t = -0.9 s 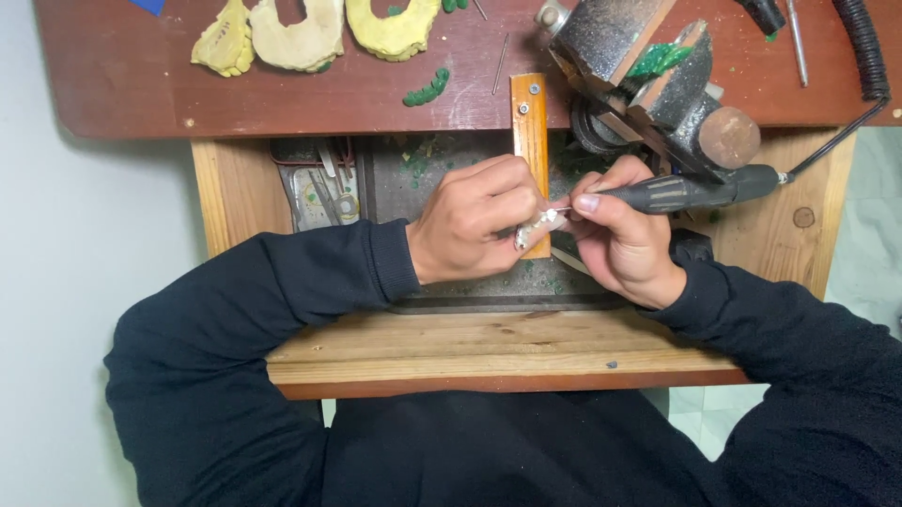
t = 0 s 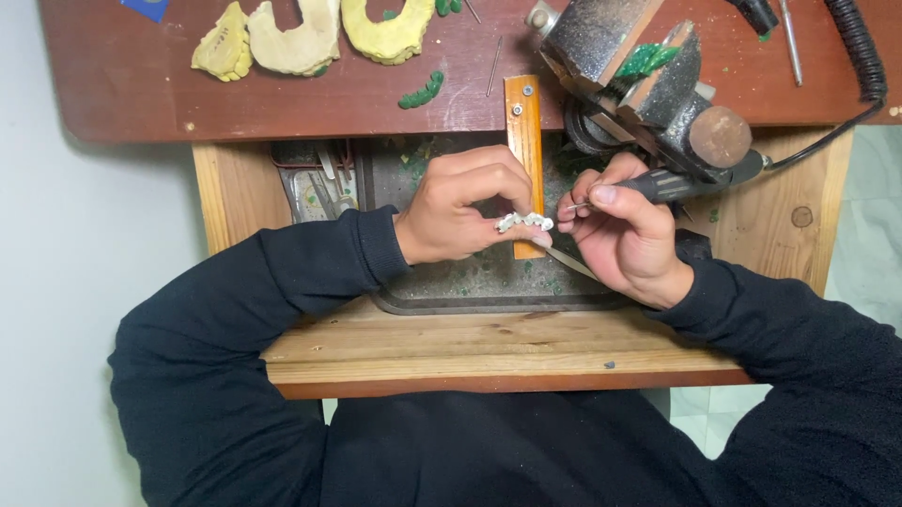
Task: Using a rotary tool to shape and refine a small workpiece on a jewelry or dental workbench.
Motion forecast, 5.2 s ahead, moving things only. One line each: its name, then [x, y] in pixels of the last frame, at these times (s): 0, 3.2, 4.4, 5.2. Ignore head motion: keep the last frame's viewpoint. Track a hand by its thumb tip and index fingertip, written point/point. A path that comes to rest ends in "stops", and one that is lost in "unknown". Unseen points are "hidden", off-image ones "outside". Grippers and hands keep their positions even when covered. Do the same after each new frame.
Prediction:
small silver dental grill: [524, 221] [554, 200] [536, 222] [550, 218]
left hand: [555, 229]/[531, 212] [546, 219]/[542, 173] unknown

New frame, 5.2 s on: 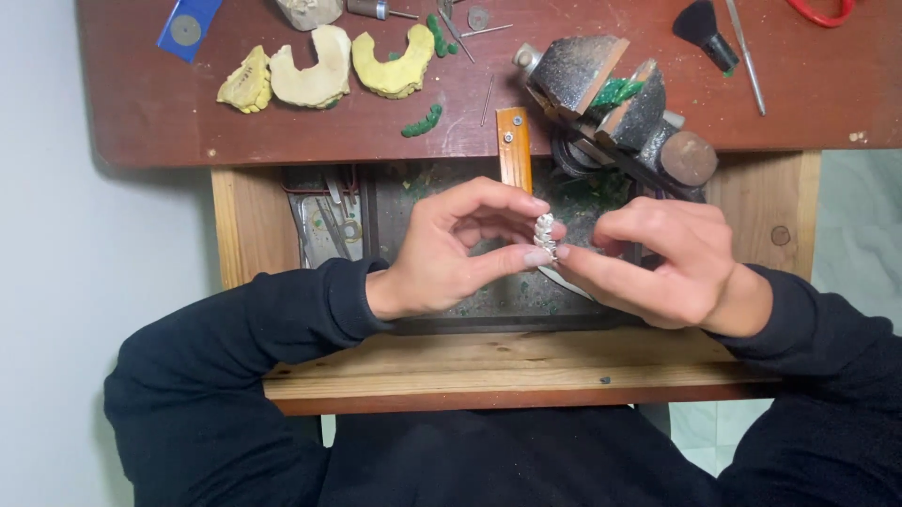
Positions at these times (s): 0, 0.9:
small silver dental grill: [544, 235] [531, 221]
right hand: [566, 253]/[566, 249] [750, 62]/[775, 52]

